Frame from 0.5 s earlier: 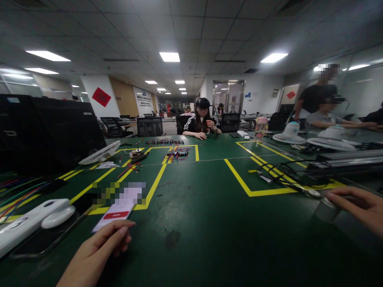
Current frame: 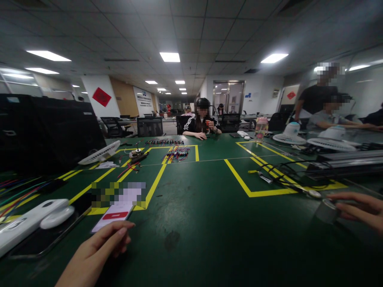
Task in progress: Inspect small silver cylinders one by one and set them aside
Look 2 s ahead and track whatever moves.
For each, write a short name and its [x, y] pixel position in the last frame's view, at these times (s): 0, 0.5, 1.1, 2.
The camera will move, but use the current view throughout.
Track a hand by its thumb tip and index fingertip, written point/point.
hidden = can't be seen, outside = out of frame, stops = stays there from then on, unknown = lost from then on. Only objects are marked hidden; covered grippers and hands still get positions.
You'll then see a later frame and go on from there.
small silver cylindrical motor: [310, 209] [298, 207] [211, 228] [214, 229]
tiny metal gear: hidden hidden [209, 222] [200, 212]
left hand: [128, 227]/[132, 225] [129, 227]/[133, 225] [140, 228]/[145, 225] [199, 212]/[202, 216]

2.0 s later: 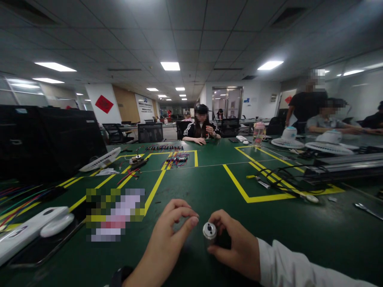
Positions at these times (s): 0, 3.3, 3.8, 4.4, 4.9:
small silver cylindrical motor: [209, 234] [332, 214] [295, 218] [241, 223] [208, 233]
tiny metal gear: [197, 218] hidden hidden hidden [212, 225]
left hand: [196, 218]/[200, 222] [122, 247]/[125, 245] unknown

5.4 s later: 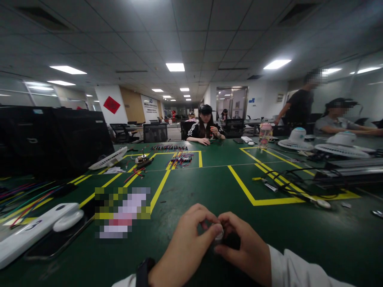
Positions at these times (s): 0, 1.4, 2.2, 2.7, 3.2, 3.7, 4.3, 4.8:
small silver cylindrical motor: [218, 237] [337, 227] [337, 227] [327, 219] [320, 214] [214, 229] [217, 227] [224, 226]
tiny metal gear: hidden [208, 240] [314, 195] hidden hidden hidden hidden hidden
left hand: [218, 224]/[220, 227] [131, 240]/[130, 239] [131, 243]/[133, 243] [131, 243]/[133, 240] [133, 243]/[135, 240] [131, 242]/[134, 237] [215, 214]/[217, 217] [213, 239]/[217, 234]
right hand: [220, 249]/[216, 230] [310, 229]/[314, 208] [318, 201]/[314, 195] unknown

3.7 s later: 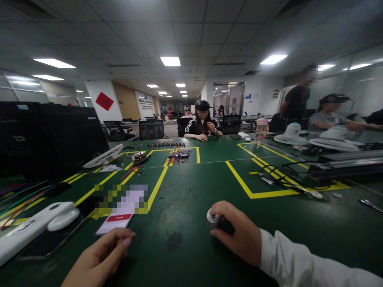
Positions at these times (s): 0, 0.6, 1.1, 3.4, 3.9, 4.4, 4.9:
small silver cylindrical motor: [213, 222] [216, 220] [223, 218] [335, 210] [325, 207] [318, 204] [214, 223]
left hand: [130, 239]/[133, 234] [214, 208]/[215, 210] [212, 232]/[216, 227] [134, 225]/[133, 224] [132, 226]/[132, 227] [138, 226]/[136, 226] [138, 229]/[140, 228]
right hand: [217, 234]/[211, 214] [217, 236]/[213, 215] [226, 232]/[221, 213] unknown

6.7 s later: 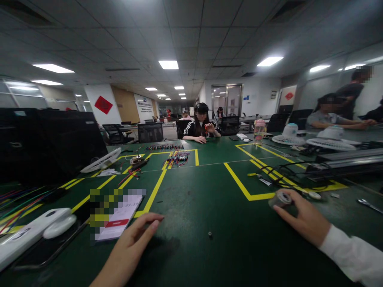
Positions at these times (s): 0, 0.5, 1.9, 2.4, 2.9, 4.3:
small silver cylindrical motor: [280, 200] hidden [318, 210] [318, 210] [315, 208] [218, 225]
tiny metal gear: [210, 234] [210, 234] hidden hidden hidden [203, 210]
left hand: [157, 220]/[163, 218] [130, 229]/[134, 229] [133, 229]/[137, 231] [133, 229]/[136, 230] [133, 231]/[136, 233] [204, 214]/[207, 215]
right hand: [277, 208]/[277, 194] [285, 219]/[284, 200] unknown

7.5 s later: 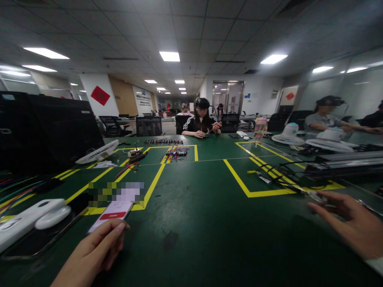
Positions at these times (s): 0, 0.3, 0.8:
small silver cylindrical motor: [312, 202] [226, 217] [213, 221]
left hand: [129, 224]/[126, 233] [126, 227]/[125, 232] [195, 225]/[199, 218]
right hand: [311, 208]/[316, 196] [229, 226]/[229, 209] [212, 237]/[212, 215]

